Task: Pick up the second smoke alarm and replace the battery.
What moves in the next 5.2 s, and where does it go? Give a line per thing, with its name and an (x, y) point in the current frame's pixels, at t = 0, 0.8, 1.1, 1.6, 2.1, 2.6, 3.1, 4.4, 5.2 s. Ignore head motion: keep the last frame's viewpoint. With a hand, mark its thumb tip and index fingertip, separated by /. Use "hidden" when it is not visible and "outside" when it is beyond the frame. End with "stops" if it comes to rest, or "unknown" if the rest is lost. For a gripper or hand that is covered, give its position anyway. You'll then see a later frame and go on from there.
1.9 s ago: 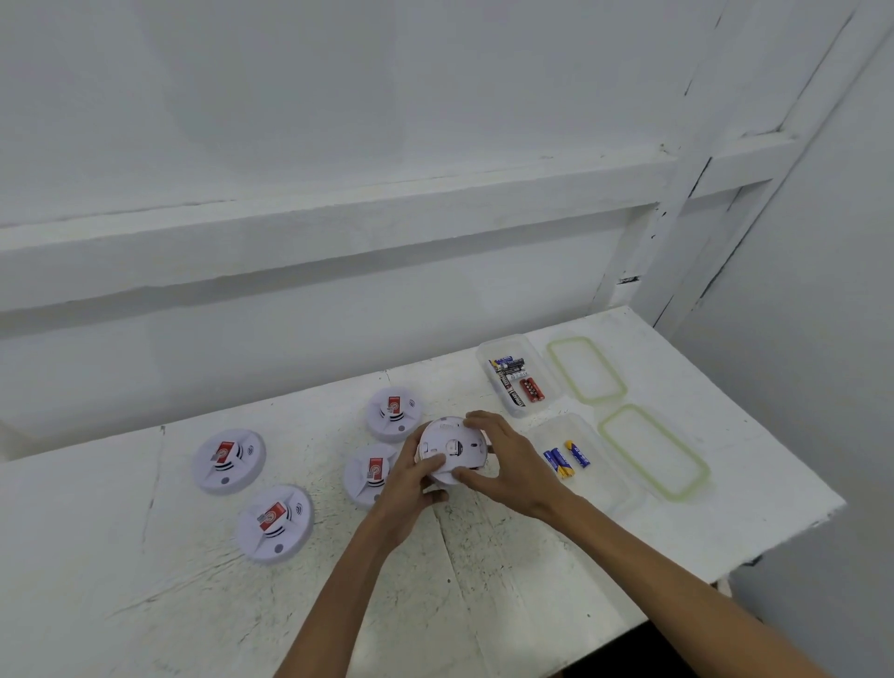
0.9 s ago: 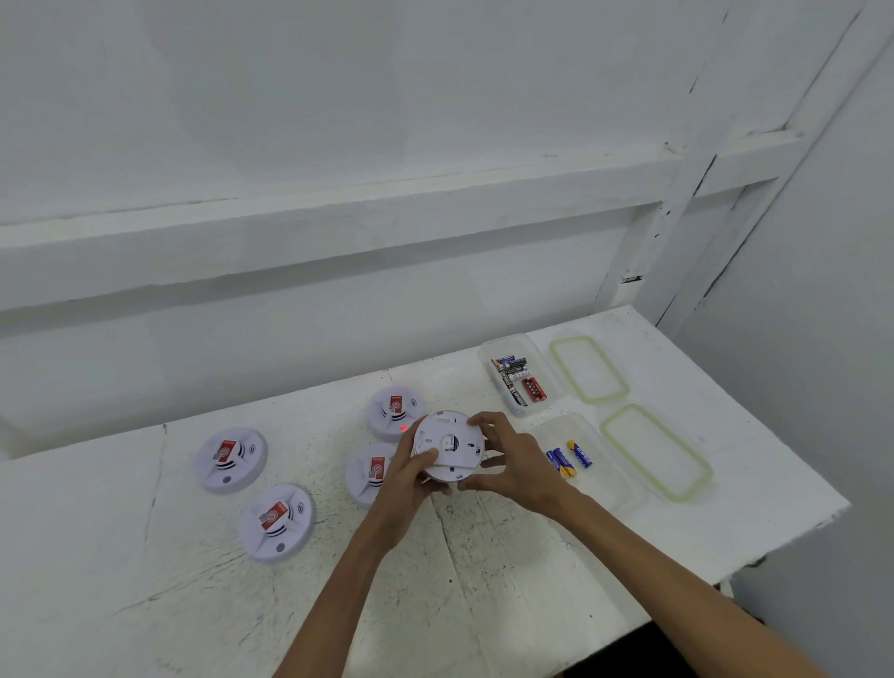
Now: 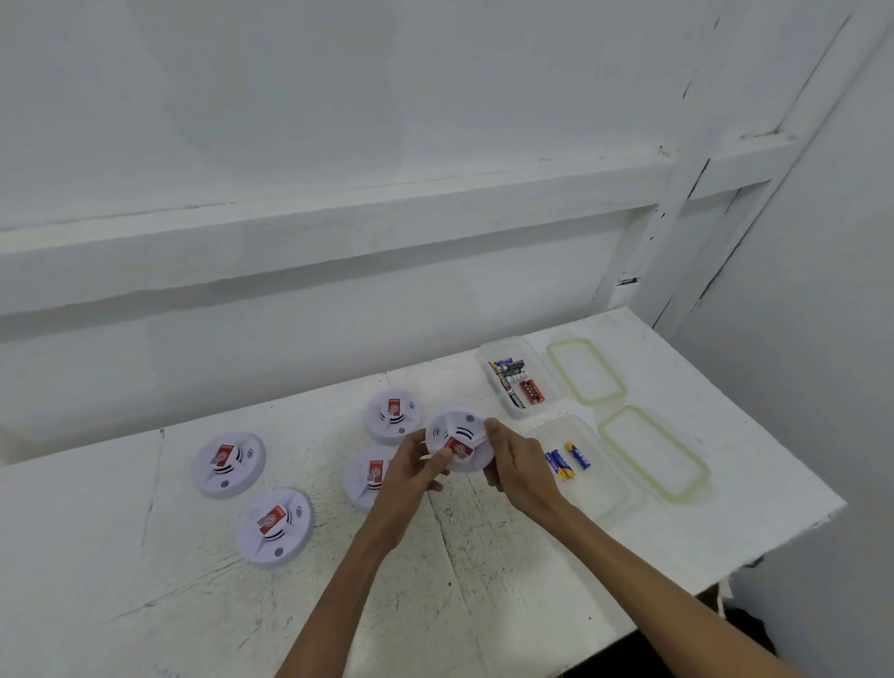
left hand: (448, 449)/(443, 434) (452, 437)/(422, 415) (453, 433)/(429, 411) (464, 460)/(432, 414) (460, 464)/(429, 418) (466, 464)/(434, 419) (454, 454)/(435, 419) (433, 443)/(430, 417) (432, 443)/(430, 417)
right hand: (489, 422)/(479, 453) (472, 433)/(465, 444) (473, 422)/(462, 443) (474, 429)/(461, 441) stops

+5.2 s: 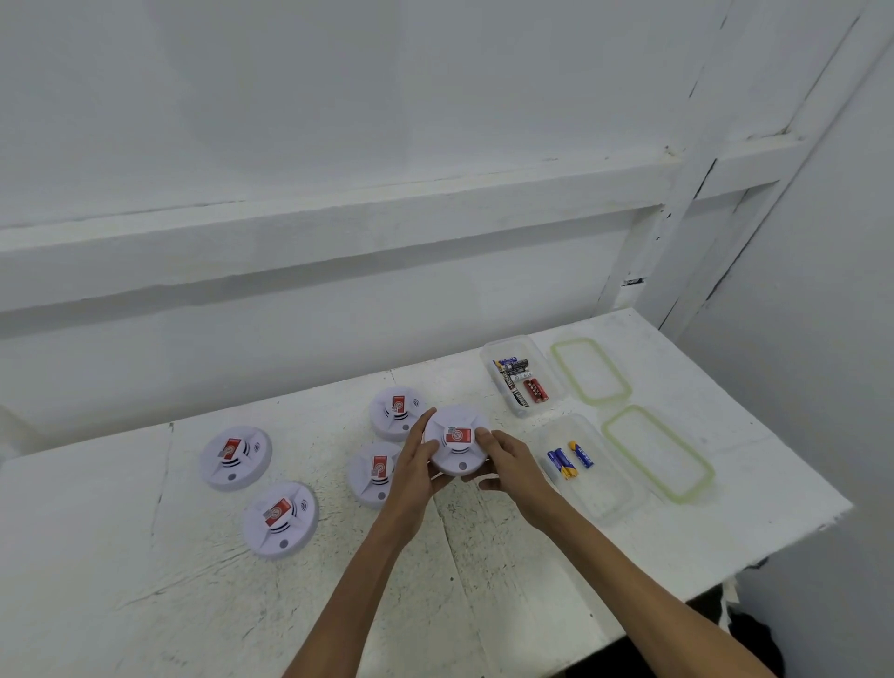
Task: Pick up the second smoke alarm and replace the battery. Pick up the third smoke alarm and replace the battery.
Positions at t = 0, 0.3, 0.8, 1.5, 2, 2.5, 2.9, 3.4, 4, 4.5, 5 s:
round white smoke alarm: (458, 439) (457, 440) (456, 439) (436, 431) (328, 405) (293, 411) (295, 416) (305, 415) stops
round white smoke alarm: (398, 411) (398, 411) (398, 411) (398, 411) (398, 411) (398, 411) (398, 411) (398, 411) (412, 408) (447, 375) (462, 294)
white plastic mounting plate: hidden hidden hidden hidden hidden hidden hidden hidden hidden (444, 376) (468, 293)
left hand: (435, 439)/(434, 413) (436, 439)/(434, 414) (438, 438)/(435, 414) (420, 434)/(417, 409) (331, 417)/(332, 398) (301, 415)/(301, 420) (300, 417)/(278, 417) (363, 410)/(359, 387) (383, 417)/(384, 391) (417, 396)/(422, 351) (471, 343)/(433, 262)
right hand: (479, 429)/(467, 444) (479, 430)/(467, 445) (478, 430)/(467, 445) (463, 422)/(452, 437) (376, 402)/(379, 400) (345, 425)/(346, 428) (349, 426)/(352, 418) (416, 402)/(407, 395) (416, 438)/(427, 401) (470, 371)/(467, 401) (506, 279)/(487, 327)

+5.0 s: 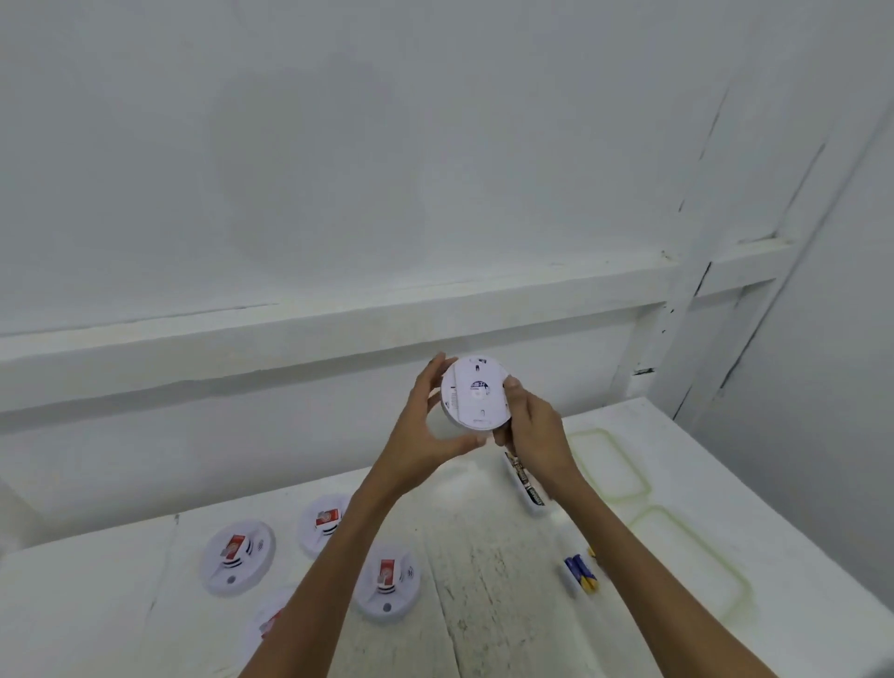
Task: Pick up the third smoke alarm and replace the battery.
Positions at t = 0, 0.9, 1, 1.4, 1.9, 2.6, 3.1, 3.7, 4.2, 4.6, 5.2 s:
round white smoke alarm: (475, 393) (452, 354) (448, 353) (446, 352) (445, 361) (436, 372) (442, 383) (439, 405) (418, 408) (429, 464) (444, 574)
white plastic mounting plate: (481, 391) (455, 343) (449, 341) (442, 343) (443, 355) (431, 366) (429, 377) (422, 405) (460, 408) (493, 485) (503, 591)
blue and yellow battery: hidden hidden hidden hidden hidden hidden hidden hidden (416, 382) (424, 440) (442, 548)
blue and yellow battery: hidden hidden hidden hidden hidden hidden hidden hidden (418, 394) (425, 450) (442, 559)
left hand: (484, 441)/(447, 361) (477, 400)/(429, 332) (476, 397)/(426, 330) (474, 392)/(432, 322) (484, 404)/(446, 327) (416, 341)/(441, 329) (426, 352)/(445, 346) (415, 373)/(444, 372) (405, 387)/(431, 378) (403, 443)/(433, 446) (421, 561)/(443, 558)
right hand: (517, 380)/(499, 424) (444, 368)/(476, 330) (445, 365)/(473, 327) (445, 363)/(464, 329) (452, 374)/(467, 340) (439, 388)/(452, 346) (437, 404)/(456, 356) (429, 423)/(460, 388) (459, 419)/(488, 390) (477, 476)/(503, 444) (499, 596)/(508, 571)

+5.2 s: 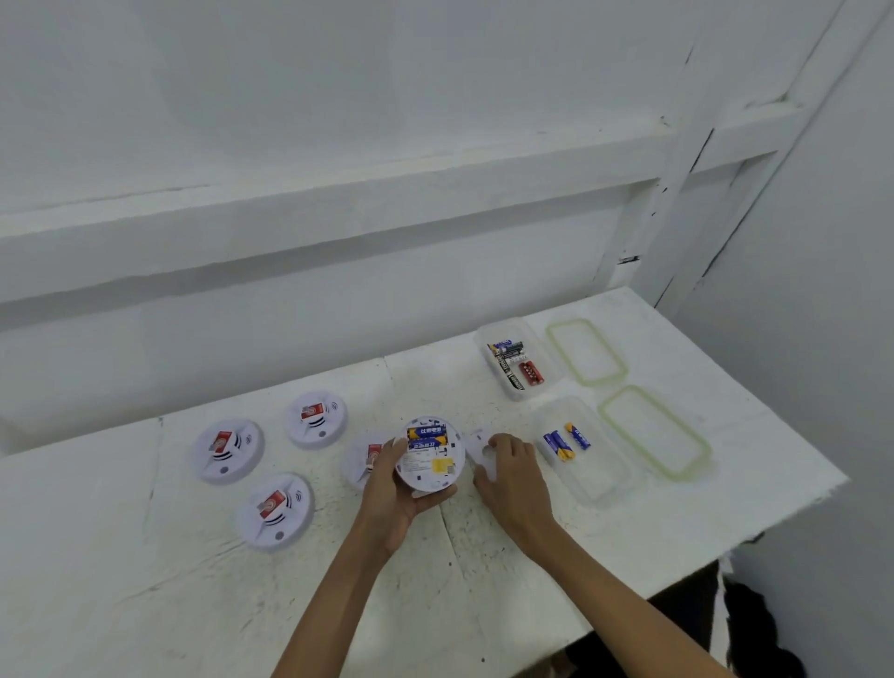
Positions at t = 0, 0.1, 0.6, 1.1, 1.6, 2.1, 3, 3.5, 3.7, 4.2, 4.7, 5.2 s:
round white smoke alarm: (429, 454) (431, 459) (437, 463) (426, 452) (435, 440) (443, 443) (453, 439) (459, 451) (462, 450) (463, 453) (464, 451) (460, 459)
blue and yellow battery: (426, 432) (430, 435) (434, 441) (443, 437) (453, 427) (460, 422) (476, 405) (563, 413) (566, 427) (566, 430) (565, 435) (565, 439)
blue and yellow battery: (426, 442) (430, 446) (435, 451) (435, 443) (446, 431) (453, 449) (465, 432) (469, 447) (472, 445) (472, 449) (475, 446) (469, 451)
left hand: (406, 445)/(428, 441) (408, 448)/(430, 444) (417, 456)/(435, 449) (425, 441)/(419, 432) (433, 427)/(431, 413) (443, 428)/(442, 415) (452, 425)/(450, 414) (459, 439)/(456, 431) stops
right hand: (482, 470)/(490, 449) (484, 469)/(493, 451) (478, 441)/(473, 431) (450, 450)/(450, 425) (449, 437)/(451, 412) (457, 424)/(468, 419) (476, 402)/(481, 398) (560, 418)/(559, 413) (570, 432)/(568, 429) (572, 435)/(570, 437) (492, 443)/(488, 431) (479, 468)/(480, 449)

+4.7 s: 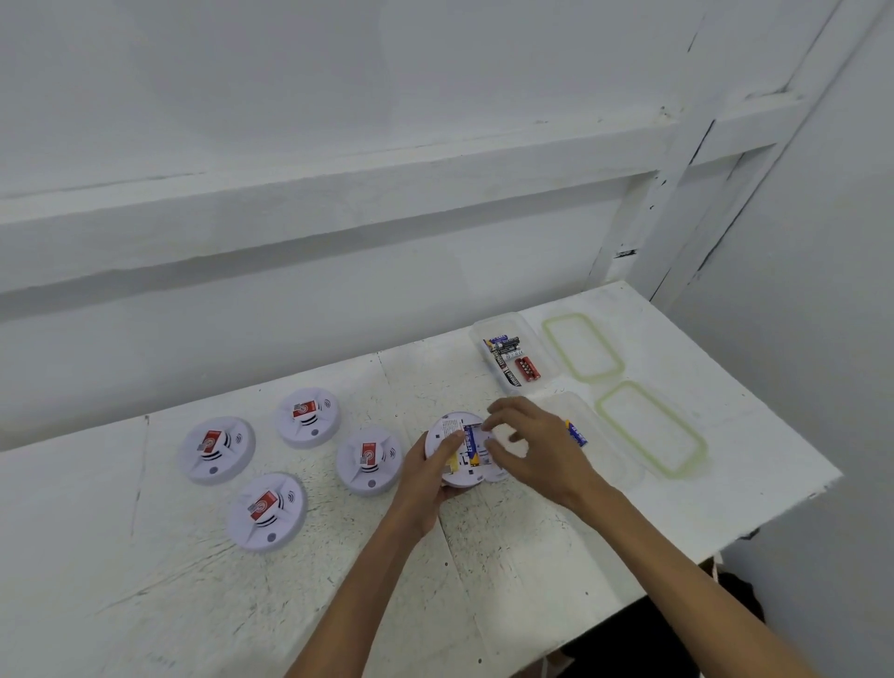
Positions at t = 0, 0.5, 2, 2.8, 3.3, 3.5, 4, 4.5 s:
round white smoke alarm: (460, 449) (456, 457) (442, 454) (455, 465) (453, 466) (454, 463) (449, 449) (450, 450)
blue and yellow battery: (471, 445) (466, 450) (451, 440) (576, 406) (565, 424) (563, 427) (558, 433) (557, 439)
left hand: (459, 437)/(458, 428) (458, 442)/(455, 432) (443, 438)/(448, 432) (456, 453)/(458, 443) (453, 454)/(454, 445) (454, 450)/(452, 440) (447, 435)/(436, 422) (440, 446)/(431, 420)
right hand: (489, 442)/(485, 429) (476, 467)/(477, 447) (463, 469)/(449, 444) (576, 406)/(568, 399) (569, 427)/(566, 422) (567, 428)/(566, 428) (568, 426)/(566, 423) (534, 368)/(529, 371)

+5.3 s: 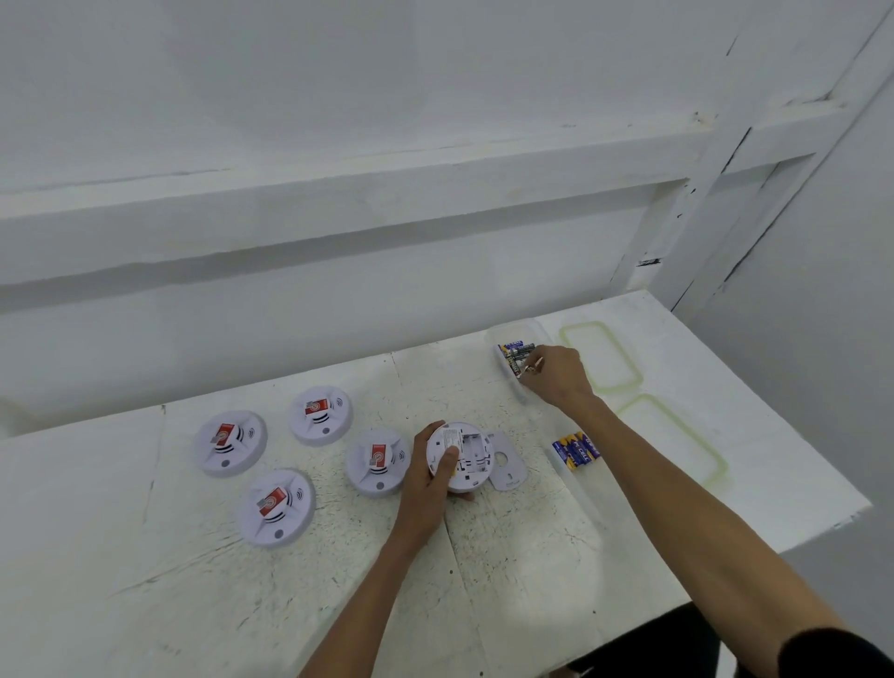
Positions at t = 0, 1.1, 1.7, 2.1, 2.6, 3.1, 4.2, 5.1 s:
black and silver battery: (529, 366) (491, 431) (483, 429) (472, 449) (476, 454) (476, 453) (476, 453) (470, 447)
black and silver battery: (514, 365) (514, 365) (514, 365) (514, 365) (514, 365) (517, 367) (517, 364) (462, 451)
right hand: (530, 381)/(531, 374) (469, 440)/(488, 430) (467, 430)/(481, 414) (466, 444)/(468, 435) (504, 391)/(499, 391) (530, 383)/(531, 384) (512, 377)/(508, 364) (464, 465)/(464, 448)

